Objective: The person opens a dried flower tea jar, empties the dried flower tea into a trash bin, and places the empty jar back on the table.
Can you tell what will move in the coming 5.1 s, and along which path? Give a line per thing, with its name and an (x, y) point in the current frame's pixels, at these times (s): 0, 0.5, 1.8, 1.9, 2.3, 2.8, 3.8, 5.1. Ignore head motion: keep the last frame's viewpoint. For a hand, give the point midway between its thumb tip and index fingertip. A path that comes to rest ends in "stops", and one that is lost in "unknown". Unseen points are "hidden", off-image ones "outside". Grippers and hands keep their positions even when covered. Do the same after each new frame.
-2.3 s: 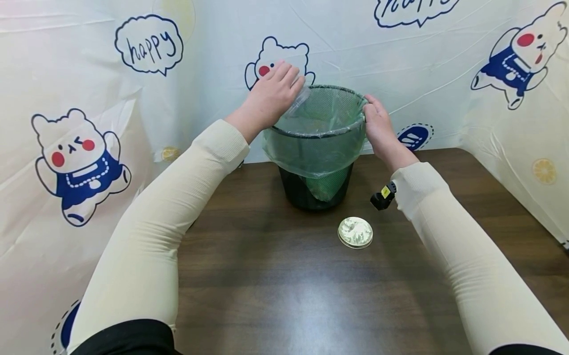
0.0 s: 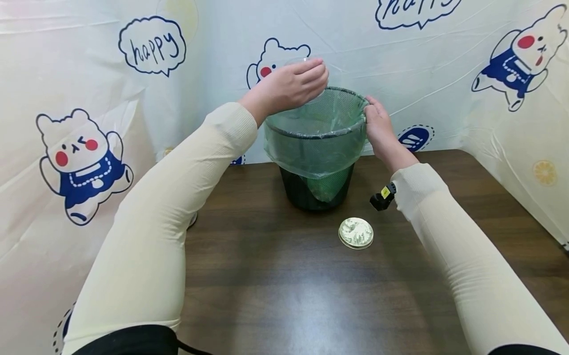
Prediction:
small clear plastic jar: (302, 81) (303, 86) (289, 68) (288, 66) (279, 64) (270, 64) (266, 91) (262, 128)
left hand: (307, 73) (311, 82) (272, 56) (271, 58) (268, 66) (261, 69) (258, 92) (252, 129)

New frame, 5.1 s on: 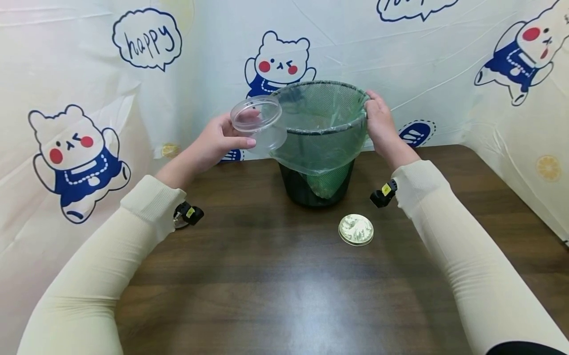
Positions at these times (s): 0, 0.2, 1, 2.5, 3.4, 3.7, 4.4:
small clear plastic jar: (260, 124) (259, 130) (277, 173) (296, 213) stops
left hand: (249, 125) (249, 132) (266, 173) (285, 214) (289, 216) (290, 216) (284, 209)

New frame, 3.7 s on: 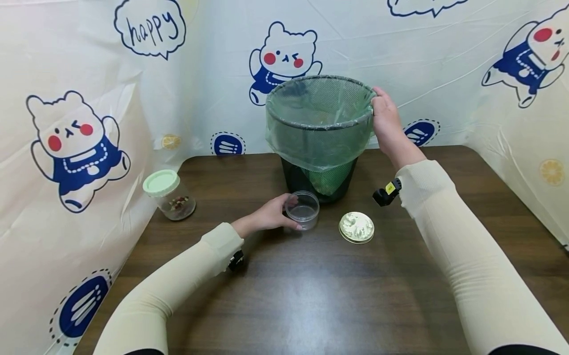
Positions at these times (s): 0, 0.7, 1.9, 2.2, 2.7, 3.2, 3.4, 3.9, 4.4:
left hand: (291, 212) (286, 205) (208, 155) (182, 153) (150, 159) (141, 175) (143, 181) (157, 187) (160, 187)

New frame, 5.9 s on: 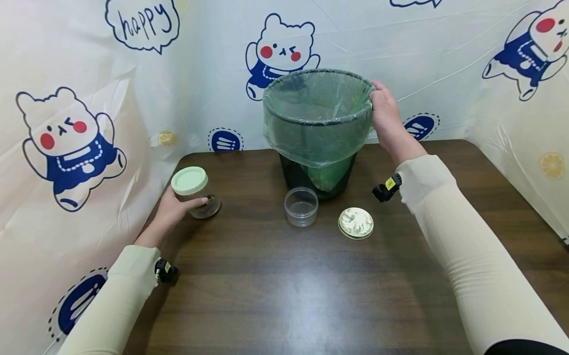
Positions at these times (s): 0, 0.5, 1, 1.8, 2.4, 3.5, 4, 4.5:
tall clear jar with light green lid: (196, 193) (211, 195) (230, 199) (256, 211) (277, 226) (297, 235) (299, 236) (302, 236)
left hand: (186, 187) (203, 189) (222, 194) (249, 207) (272, 220) (290, 231) (292, 232) (296, 232)
right hand: (365, 84) (365, 84) (364, 84) (365, 84) (366, 84) (367, 83) (371, 80) (381, 76)

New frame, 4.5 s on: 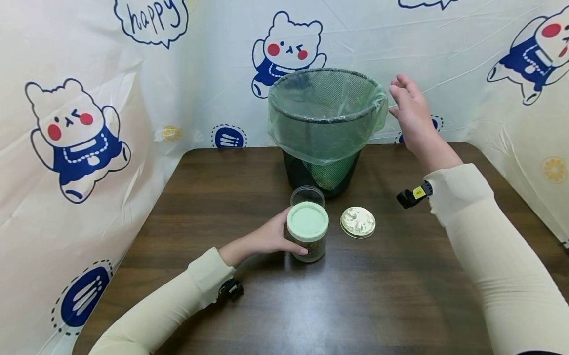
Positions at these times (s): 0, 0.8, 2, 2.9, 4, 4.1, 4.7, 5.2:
right hand: (388, 76) (345, 127) (305, 222) (299, 223) (302, 229) (302, 229) stops

